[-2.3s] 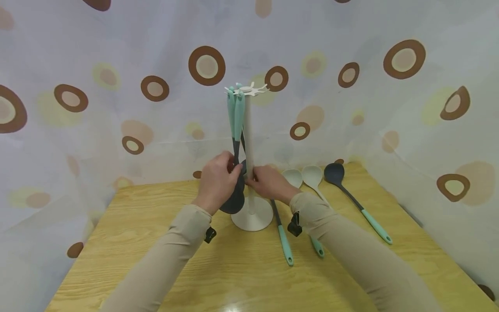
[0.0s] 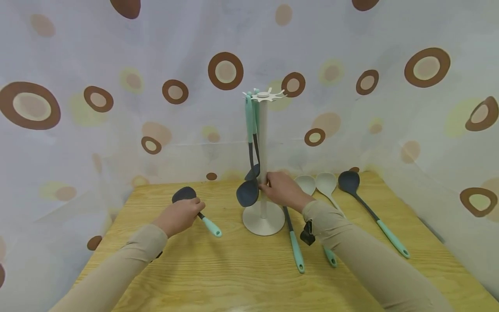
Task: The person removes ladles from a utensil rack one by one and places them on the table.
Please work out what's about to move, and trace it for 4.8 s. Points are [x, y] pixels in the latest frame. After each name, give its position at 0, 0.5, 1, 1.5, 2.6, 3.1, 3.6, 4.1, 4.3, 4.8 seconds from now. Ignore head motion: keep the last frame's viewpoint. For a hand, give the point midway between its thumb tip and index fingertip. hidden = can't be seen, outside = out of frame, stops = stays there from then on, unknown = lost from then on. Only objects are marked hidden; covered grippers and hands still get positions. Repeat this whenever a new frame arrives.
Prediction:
dark ladle with mint handle: [198, 214] [202, 228] [202, 231] [202, 233] [168, 229] [162, 229] stops
left hand: [208, 210] [209, 221] [208, 221] [210, 223] [183, 214] [178, 213] [179, 213] [188, 210] [206, 202] [251, 172]

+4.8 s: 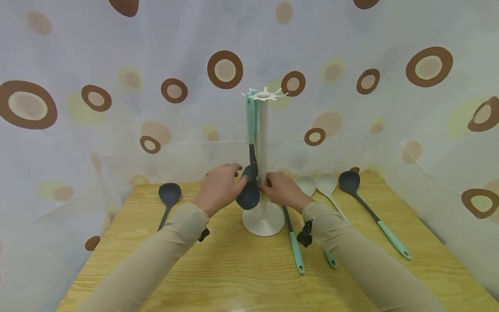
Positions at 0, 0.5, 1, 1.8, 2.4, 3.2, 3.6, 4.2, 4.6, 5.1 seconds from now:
dark ladle with mint handle: [252, 153] [253, 156] [252, 156] [224, 172] [207, 194] [218, 216] [221, 229] [219, 232] [217, 233] [201, 229]
left hand: [250, 172] [262, 171] [260, 170] [232, 180] [221, 196] [225, 215] [223, 221] [225, 221] [226, 223] [214, 216]

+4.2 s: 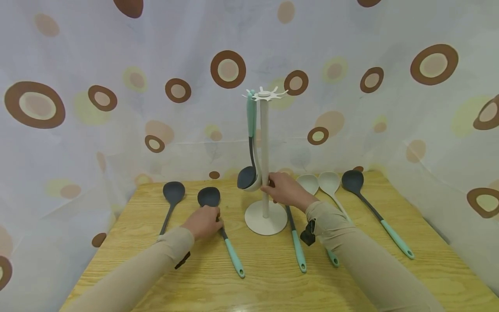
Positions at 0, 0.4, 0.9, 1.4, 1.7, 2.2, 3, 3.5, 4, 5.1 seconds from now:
dark ladle with mint handle: [222, 230] [220, 231] [205, 227] [192, 223] stops
dark ladle with mint handle: [251, 144] [251, 144] [251, 144] [251, 144] [251, 144] [251, 144] [251, 144] [250, 149] [248, 149] [220, 171]
left hand: [228, 220] [229, 221] [217, 215] [207, 209] [205, 209] [205, 210] [250, 169] [258, 156] [257, 155] [231, 176]

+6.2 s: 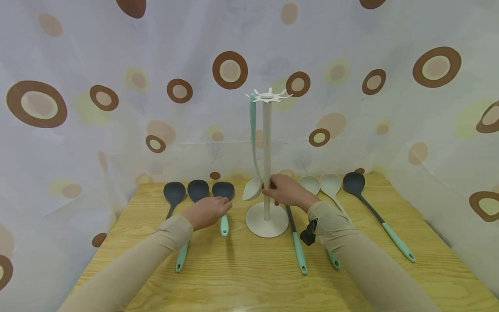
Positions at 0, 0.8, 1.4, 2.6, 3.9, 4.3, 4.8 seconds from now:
dark ladle with mint handle: [224, 206] [219, 223] stops
white ladle with mint handle: [254, 150] [254, 150] [254, 150] [254, 150] [243, 151] [242, 173] [245, 189]
left hand: [231, 207] [229, 216] [231, 217] [257, 167] [256, 157] [256, 177] [256, 192]

